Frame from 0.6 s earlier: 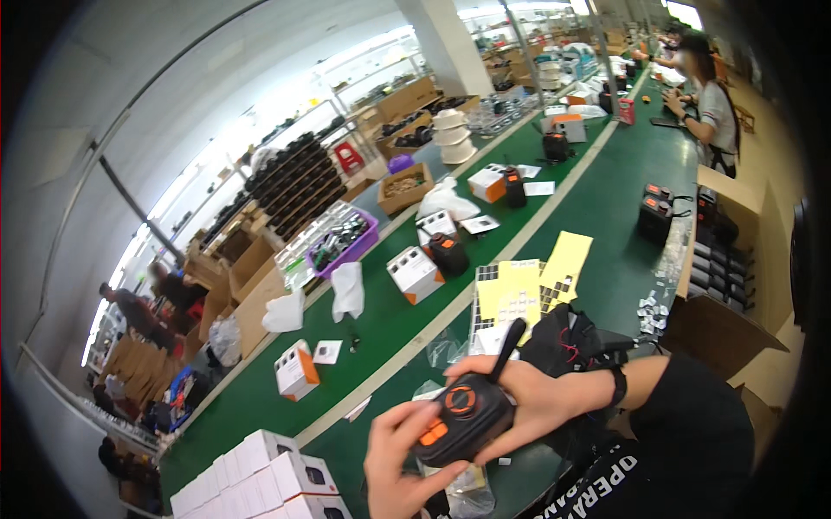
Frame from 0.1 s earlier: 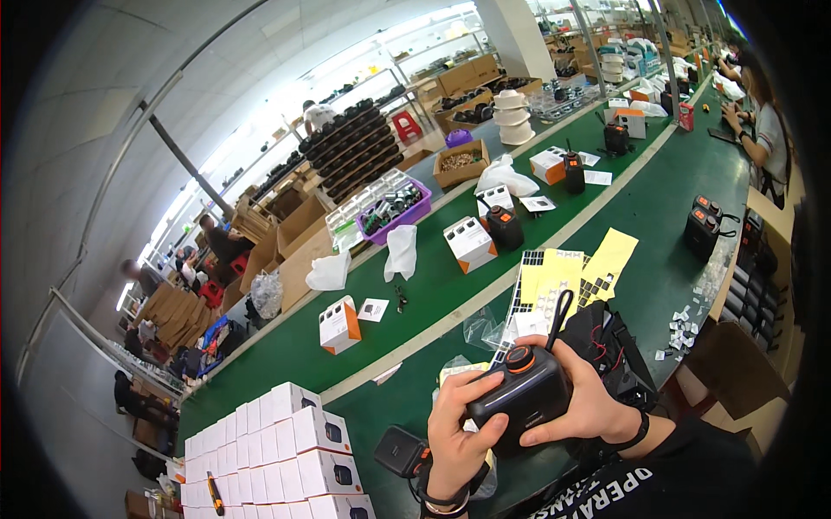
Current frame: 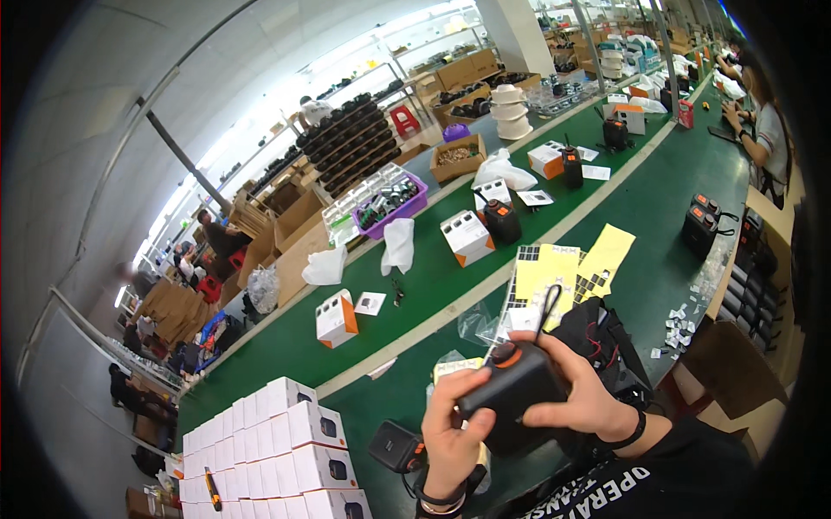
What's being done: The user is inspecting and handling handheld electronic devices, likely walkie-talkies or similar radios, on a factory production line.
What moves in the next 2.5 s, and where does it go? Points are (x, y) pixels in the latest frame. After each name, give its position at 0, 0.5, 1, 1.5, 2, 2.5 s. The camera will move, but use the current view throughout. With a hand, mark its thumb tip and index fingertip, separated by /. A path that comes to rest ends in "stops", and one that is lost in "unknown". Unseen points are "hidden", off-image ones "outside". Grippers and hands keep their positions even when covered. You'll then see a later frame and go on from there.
black portable speaker with orange knob and strap: (514, 398) (506, 400) (514, 404) (509, 408) (508, 409) (515, 417)
left hand: (499, 410)/(479, 374) (449, 420)/(452, 382) (460, 427)/(451, 389) (495, 441)/(435, 402) (493, 451)/(437, 420) (504, 468)/(440, 432)
right hand: (523, 423)/(515, 334) (559, 408)/(515, 349) (565, 408)/(519, 354) (546, 421)/(554, 413) (551, 426)/(555, 420) (559, 431)/(571, 427)

